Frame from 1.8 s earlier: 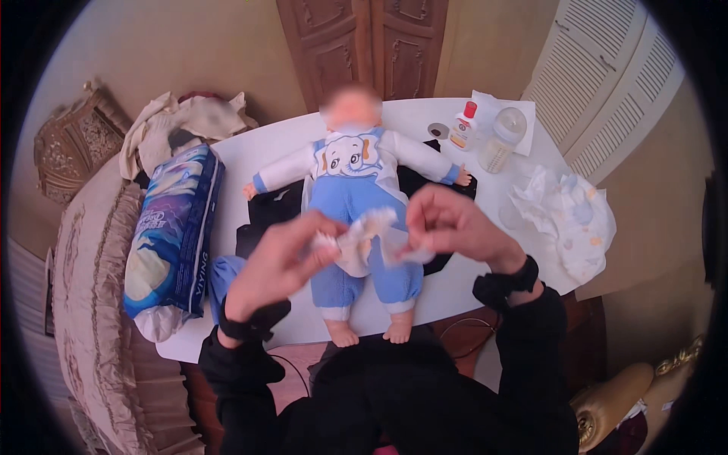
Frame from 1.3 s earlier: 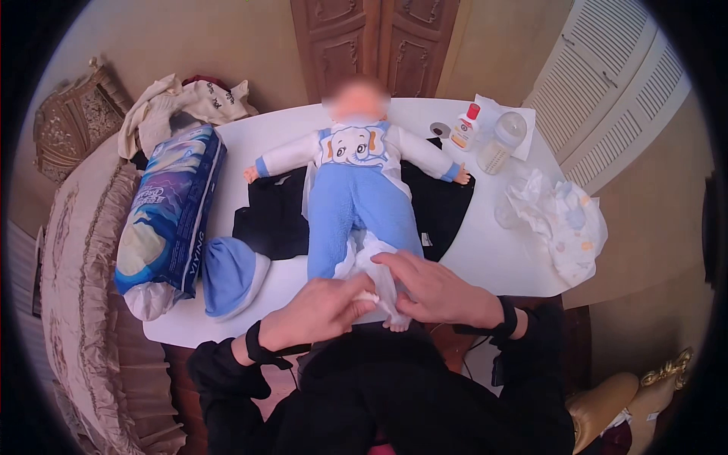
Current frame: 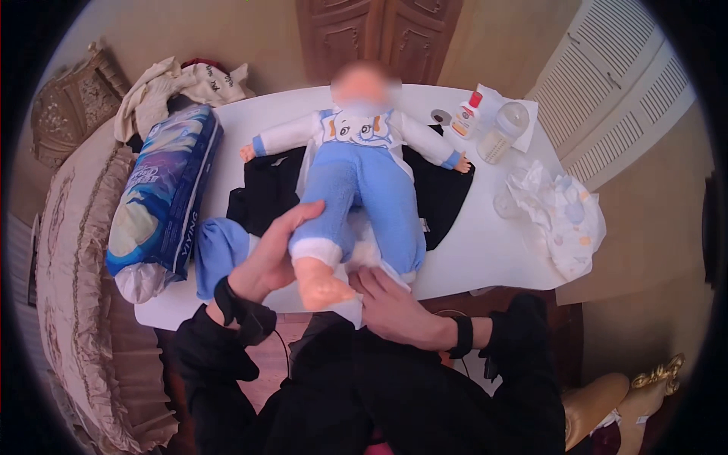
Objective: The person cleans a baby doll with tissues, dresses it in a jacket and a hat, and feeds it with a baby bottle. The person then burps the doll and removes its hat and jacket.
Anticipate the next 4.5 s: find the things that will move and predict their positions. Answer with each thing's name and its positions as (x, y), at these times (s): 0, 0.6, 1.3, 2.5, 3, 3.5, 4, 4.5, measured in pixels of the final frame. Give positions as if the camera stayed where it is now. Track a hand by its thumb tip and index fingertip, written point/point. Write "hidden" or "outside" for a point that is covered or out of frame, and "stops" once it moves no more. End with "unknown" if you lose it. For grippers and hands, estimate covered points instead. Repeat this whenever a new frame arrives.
white disposable diaper: (364, 253) (367, 278) stops
crumpled white tissue: (527, 185) (531, 182) (500, 192) (320, 197) (310, 212) (362, 176) hidden hidden
left hand: (320, 204)/(342, 214) (354, 231)/(368, 229) (350, 234)/(366, 233) (359, 239)/(364, 218) (358, 244)/(362, 222) (314, 199)/(348, 205) (326, 169)/(367, 184) (326, 200)/(360, 214)
right hand: (374, 310)/(367, 291) (534, 198)/(536, 179) (520, 178)/(518, 167) (346, 206)/(332, 203) (334, 214)/(323, 214) (369, 217)/(362, 201) (351, 217)/(345, 213) (360, 205)/(338, 205)

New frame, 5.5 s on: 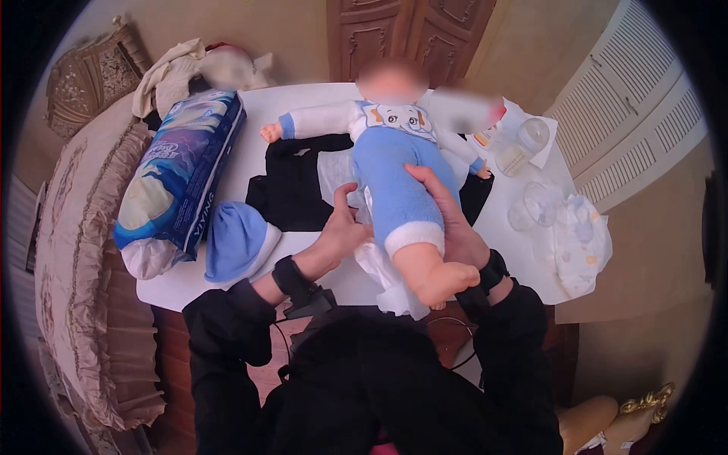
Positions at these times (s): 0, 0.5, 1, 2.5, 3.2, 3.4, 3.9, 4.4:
white disposable diaper: (364, 227) (335, 235) (165, 110) (263, 152) (263, 152) (263, 152) (226, 88) (179, 98)
crumpled white tissue: hidden (375, 208) (358, 221) hidden hidden (362, 231) stops
left hand: (382, 227)/(353, 187) (318, 238)/(342, 207) (135, 146)/(139, 121) (389, 207)/(372, 187) (383, 234)/(365, 204) (296, 193)/(279, 140) (176, 82)/(181, 87) (144, 116)/(149, 122)
right hand: (408, 231)/(402, 162) (424, 212)/(416, 164) (413, 221)/(404, 174) (382, 227)/(394, 194) (413, 207)/(386, 208) (402, 208)/(384, 209) stops

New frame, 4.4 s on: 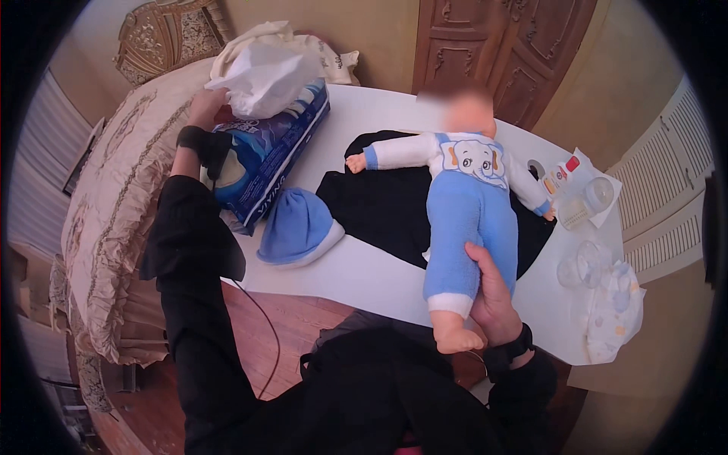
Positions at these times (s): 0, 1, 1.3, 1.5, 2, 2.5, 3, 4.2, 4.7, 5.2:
white disposable diaper: (267, 77) (295, 103) (277, 64) (256, 86) (272, 80) (275, 90) stops
crumpled white tissue: (427, 255) (426, 257) (426, 257) (426, 257) (450, 258) (476, 259) (503, 260) (469, 242) (459, 253) (529, 274)
left hand: (228, 86)/(231, 93) (269, 121)/(281, 104) (243, 59)/(247, 67) (215, 113)/(217, 112) (256, 112)/(260, 96) (449, 264)/(428, 231) (443, 246)/(452, 256) (421, 250)/(437, 256) (413, 252)/(425, 254) (408, 274)/(402, 234)

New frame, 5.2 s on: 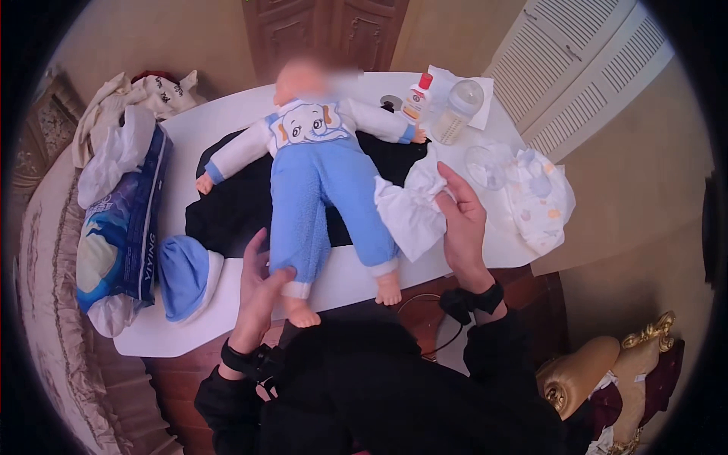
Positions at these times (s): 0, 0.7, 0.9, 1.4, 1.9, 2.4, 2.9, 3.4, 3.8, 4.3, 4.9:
baby doll in blue and white outfit: (318, 160) (324, 160) (325, 161) (342, 150) (335, 156) (322, 155) (327, 155) (324, 154) (318, 153) (327, 169) (305, 174)
crumpled white tissue: (412, 208) (378, 184) (397, 176) (385, 213) (379, 206) (375, 181) (370, 176) (370, 158) (379, 168) (396, 161) (409, 165)
left hand: (286, 270)/(267, 233) (384, 231)/(365, 215) (389, 229)/(382, 216) (309, 166)/(349, 170) (300, 187)/(334, 190) (290, 222)/(286, 239) (296, 222)/(322, 214) (293, 222)/(286, 243) (285, 219)/(294, 243) (318, 218)/(308, 217) (346, 138)/(362, 112)
right hand: (435, 196)/(435, 165) (360, 191)/(359, 163) (383, 177)/(378, 173) (359, 200)/(358, 201) (352, 190)/(341, 191) (345, 169)/(339, 175) (346, 155)/(345, 165) (343, 154)/(342, 155) (337, 201)/(325, 185) (366, 174)/(359, 161) (367, 171)/(358, 160)

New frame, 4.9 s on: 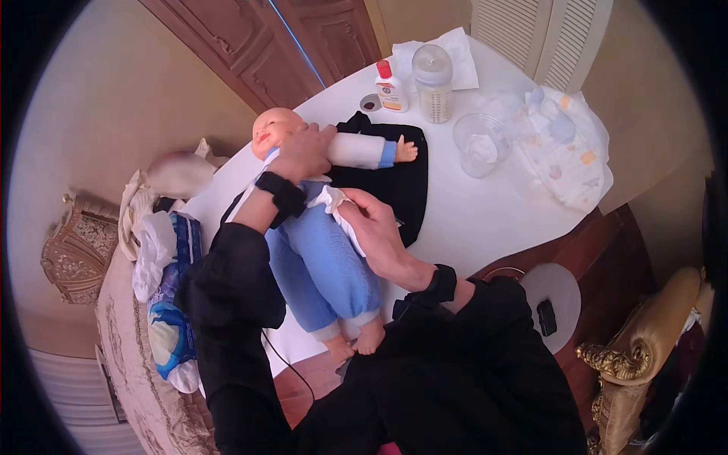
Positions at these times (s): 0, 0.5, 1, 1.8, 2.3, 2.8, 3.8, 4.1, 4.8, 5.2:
baby doll in blue and white outfit: (306, 216) (301, 214) (318, 209) (306, 204) (280, 219) stops
white disposable diaper: (154, 253) (154, 253) (154, 253) (154, 253) (154, 253) (151, 262) (253, 233) (265, 227) (289, 284) (297, 281)
crumpled white tissue: (338, 209) (337, 210) (335, 210) (448, 130) (431, 153) stops
left hand: (326, 169)/(332, 135) (302, 155)/(301, 125) (311, 143)/(311, 122) (302, 182)/(301, 150) (234, 322)/(222, 304) (167, 255)/(152, 236) (293, 297)/(277, 263) (254, 294)/(241, 259) (248, 296)/(220, 257) (240, 267)/(258, 257)
right hand: (339, 206)/(330, 197) (329, 197)/(328, 193) (351, 231)/(343, 220) (489, 146)/(475, 140) (377, 212)/(358, 197) (343, 262)/(318, 244) (283, 252)/(279, 222) (291, 225)/(282, 201) (310, 208)/(302, 183) (318, 281)/(314, 206)

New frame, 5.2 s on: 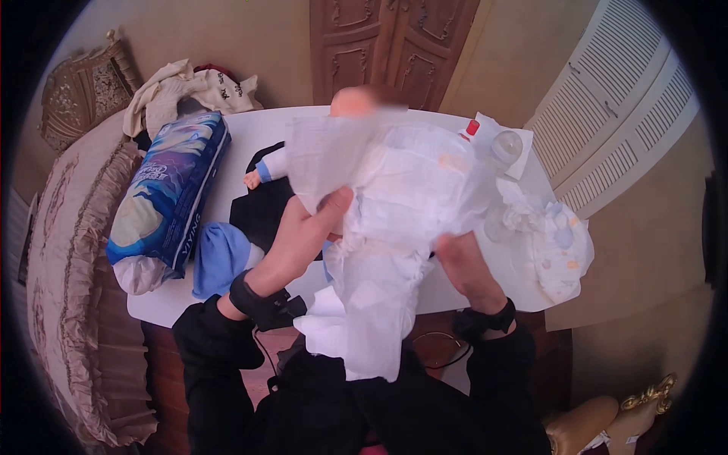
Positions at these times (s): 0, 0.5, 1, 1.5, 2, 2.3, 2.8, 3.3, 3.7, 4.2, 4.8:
baby doll in blue and white outfit: (361, 183) (361, 183) (361, 183) (361, 183) (359, 177) (357, 174) (359, 146) (360, 140) (357, 139) (357, 128) (346, 158)
white disposable diaper: (384, 233) (379, 210) (435, 242) (415, 250) (408, 246) (432, 247) (417, 260) (390, 239) (386, 223) (377, 221) (399, 195)
left hand: (349, 191)/(352, 195) (311, 173)/(324, 169) (357, 253)/(356, 222) (345, 282)/(339, 230) (329, 228)/(362, 228) (304, 211)/(358, 212) (272, 155)/(317, 141) (285, 142)/(330, 139) (267, 146)/(315, 140) (279, 115)/(343, 112) (279, 164)/(334, 168)
right hand: (436, 236)/(430, 187) (417, 258)/(404, 219) (465, 230)/(457, 212) (440, 252)/(416, 250) (429, 251)/(408, 244) (450, 265)/(431, 248) (435, 261)/(422, 252) (390, 220)/(372, 218) (385, 212)/(377, 208) (382, 214)/(367, 215) (376, 242)/(404, 205)

